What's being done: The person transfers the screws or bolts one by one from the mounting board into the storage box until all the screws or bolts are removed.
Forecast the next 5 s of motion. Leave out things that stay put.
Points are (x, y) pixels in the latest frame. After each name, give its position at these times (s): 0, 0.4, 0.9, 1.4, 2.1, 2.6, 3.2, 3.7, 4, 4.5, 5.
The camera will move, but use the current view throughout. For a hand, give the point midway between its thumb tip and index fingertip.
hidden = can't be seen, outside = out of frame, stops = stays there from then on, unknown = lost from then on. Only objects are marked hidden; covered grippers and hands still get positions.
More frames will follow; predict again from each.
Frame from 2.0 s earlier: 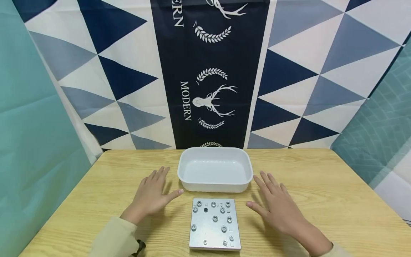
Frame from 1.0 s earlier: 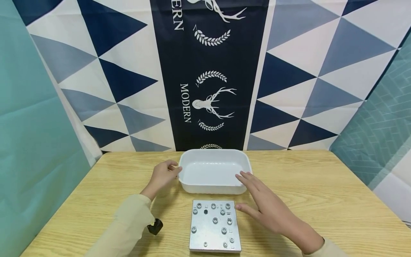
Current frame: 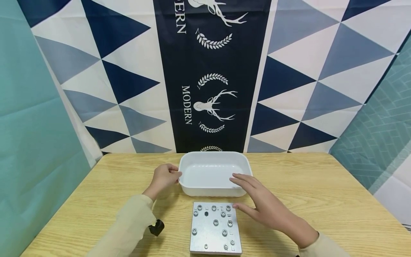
right hand: (238, 192) (235, 198) (233, 205) (233, 209) (234, 208) (234, 208) (235, 207) stops

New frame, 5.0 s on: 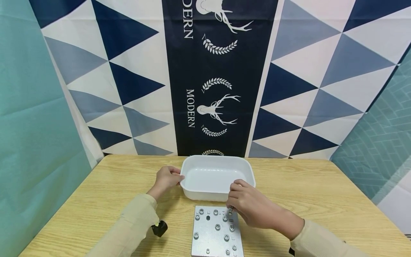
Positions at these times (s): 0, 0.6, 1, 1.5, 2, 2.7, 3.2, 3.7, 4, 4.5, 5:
large silver socket-head bolt: (230, 210) (228, 194) (227, 183) (227, 175) (220, 165) (216, 159) (217, 163) (219, 165) (217, 165) (210, 186) (210, 186)
right hand: (237, 207) (235, 192) (235, 183) (231, 174) (223, 165) (219, 157) (220, 162) (221, 164) (220, 164) (223, 167) (226, 187)

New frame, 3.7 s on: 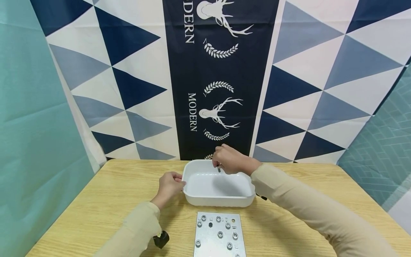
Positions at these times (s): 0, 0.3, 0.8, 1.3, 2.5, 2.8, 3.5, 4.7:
large silver socket-head bolt: (218, 169) (217, 169) (209, 191) (209, 191) (209, 191) hidden hidden hidden
right hand: (223, 168) (222, 167) (225, 171) (228, 192) (240, 235) (238, 238) stops

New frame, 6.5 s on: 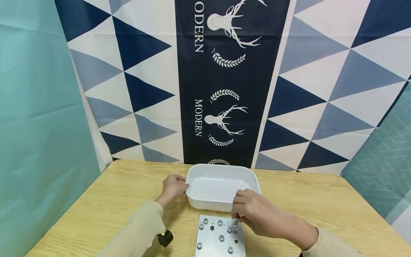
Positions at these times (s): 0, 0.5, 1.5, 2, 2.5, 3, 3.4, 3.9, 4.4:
large silver socket-head bolt: (236, 221) (235, 214) (230, 196) (228, 188) (227, 182) (226, 174) (223, 182) stops
right hand: (243, 220) (241, 213) (236, 197) (234, 189) (233, 182) (232, 174) (232, 172) (236, 191) (236, 209)

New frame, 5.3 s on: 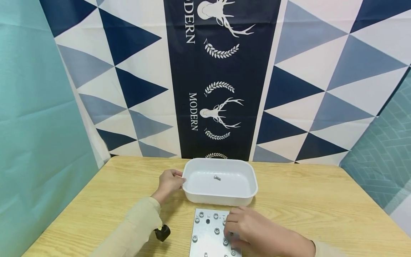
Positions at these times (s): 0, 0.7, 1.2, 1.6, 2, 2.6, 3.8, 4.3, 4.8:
thin silver socket-head bolt: (233, 252) (233, 251) (233, 251) (232, 252) (233, 250) (232, 244) (236, 223) (233, 212) (229, 206)
right hand: (232, 243) (235, 254) (236, 255) (235, 254) (235, 250) (237, 242) (242, 221) (239, 210) (237, 202)

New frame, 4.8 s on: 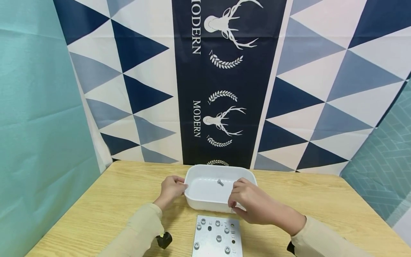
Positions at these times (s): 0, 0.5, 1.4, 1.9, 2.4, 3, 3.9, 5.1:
thin silver socket-head bolt: (232, 211) (227, 204) (227, 189) (222, 182) (218, 177) (216, 193) stops
right hand: (238, 208) (235, 201) (235, 187) (231, 180) (228, 174) (227, 182) (225, 237) outside

